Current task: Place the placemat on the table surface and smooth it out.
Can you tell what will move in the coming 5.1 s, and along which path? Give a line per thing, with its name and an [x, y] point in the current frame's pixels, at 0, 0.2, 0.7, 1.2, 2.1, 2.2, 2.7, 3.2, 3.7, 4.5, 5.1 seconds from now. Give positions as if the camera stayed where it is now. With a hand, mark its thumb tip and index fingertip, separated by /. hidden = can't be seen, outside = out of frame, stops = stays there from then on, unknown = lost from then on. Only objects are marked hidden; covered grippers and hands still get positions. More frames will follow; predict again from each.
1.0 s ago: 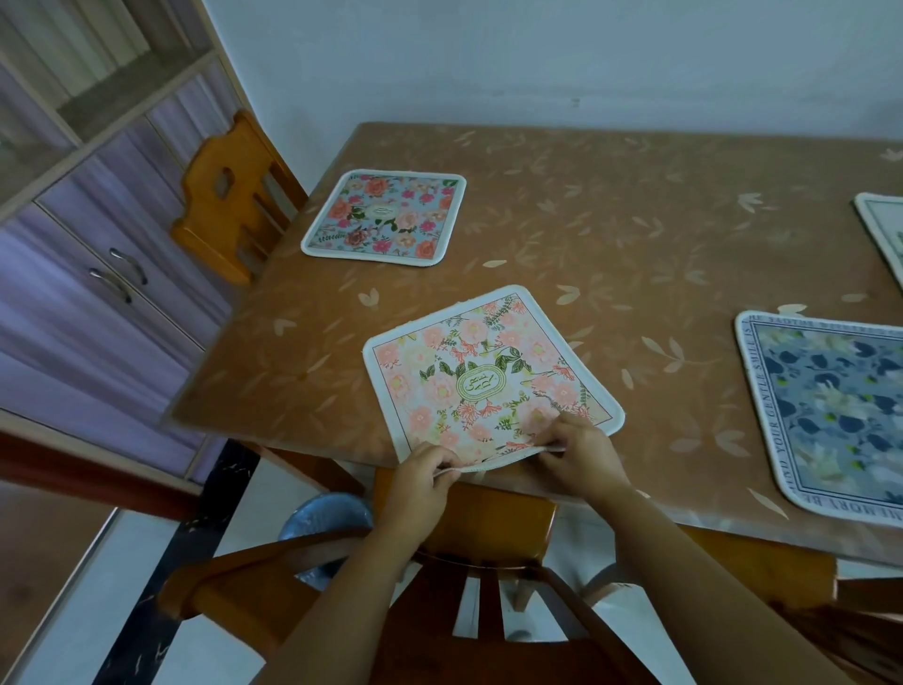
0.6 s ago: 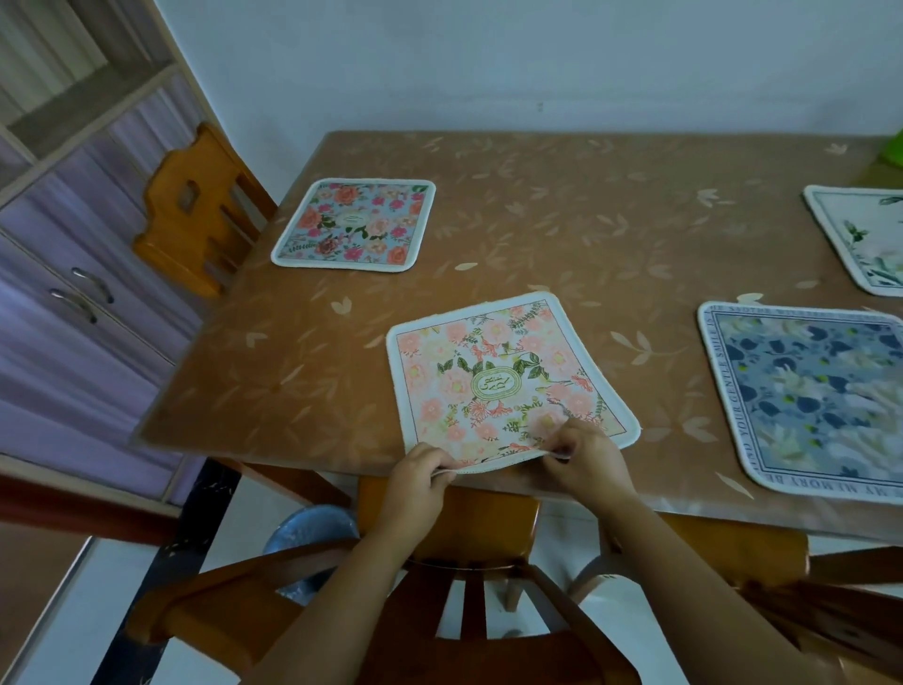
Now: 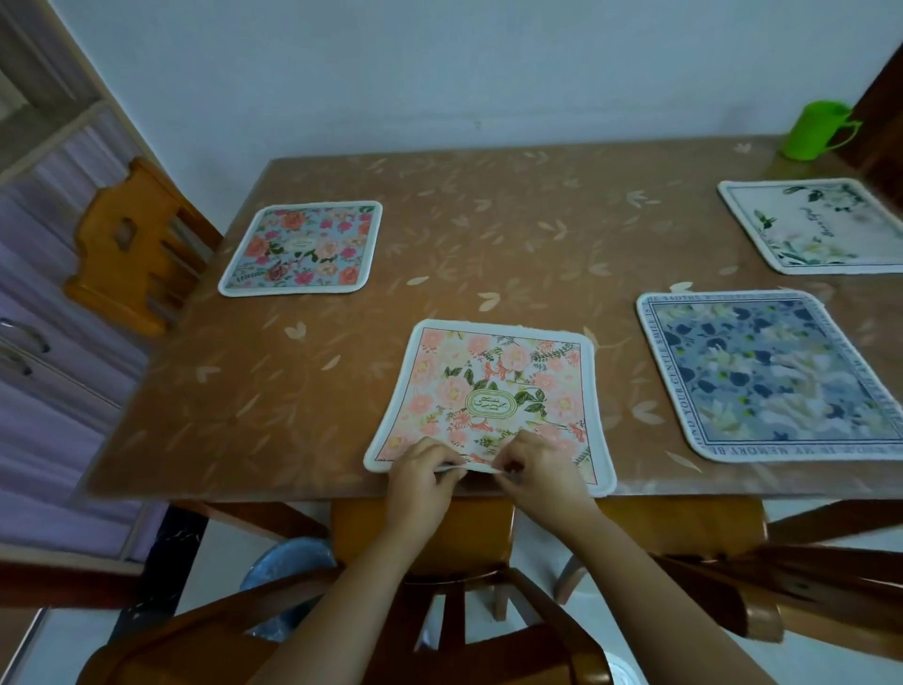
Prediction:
pink floral placemat: [491, 404] [483, 403] [470, 403] [443, 405] [420, 404] [421, 405] [453, 381] [444, 367] [425, 365] stops
left hand: [461, 468]/[460, 465] [441, 464]/[442, 467] [439, 473]/[441, 464] [420, 473]/[421, 472] [397, 479]/[399, 477] [398, 480]/[399, 479] [416, 470]/[420, 466] [380, 448]/[386, 445] [368, 457]/[368, 453] [366, 462]/[365, 462] [368, 462]/[365, 461]
right hand: [496, 468]/[495, 464] [526, 480]/[523, 470] [524, 460]/[528, 461] [467, 475]/[466, 472] [474, 458]/[473, 459] [487, 455]/[485, 454] [513, 445]/[507, 442] [507, 453]/[511, 444] [492, 457]/[499, 449] [497, 461]/[499, 459] [493, 459]/[497, 458]

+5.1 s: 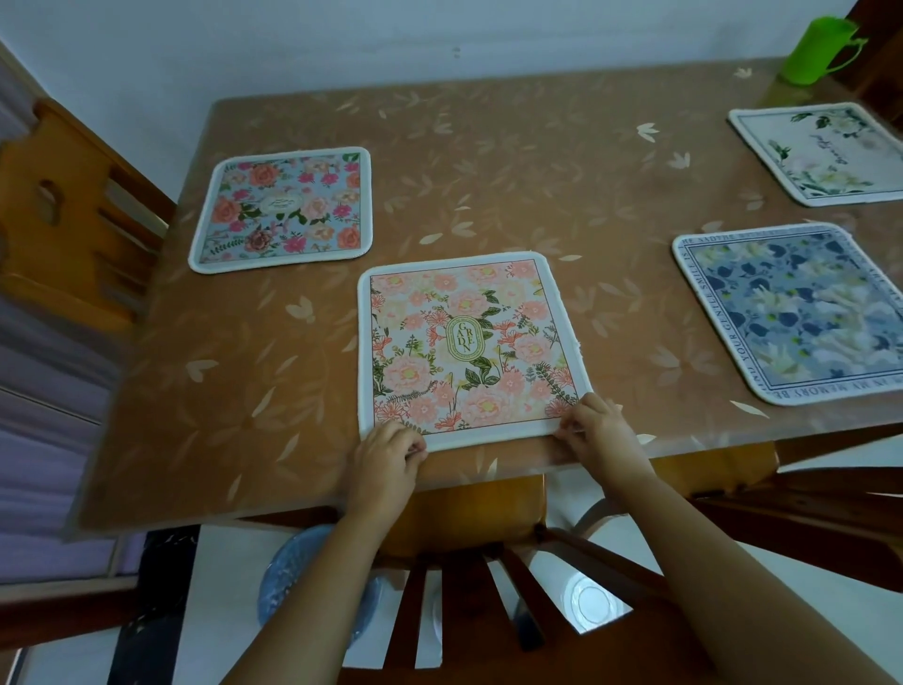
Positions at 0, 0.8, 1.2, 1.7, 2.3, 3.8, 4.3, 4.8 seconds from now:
left hand: [423, 452]/[421, 451] [463, 394]/[442, 350] [461, 299]/[448, 268] [445, 288]/[427, 259] [437, 361]/[417, 323] [604, 438]/[593, 413] [826, 439]/[788, 401] [828, 408]/[799, 372]
right hand: [561, 431]/[565, 429] [495, 406]/[503, 356] [464, 319]/[469, 279] [476, 284]/[497, 252] [500, 373]/[521, 329] [652, 409]/[646, 365] [890, 424]/[878, 368] outside

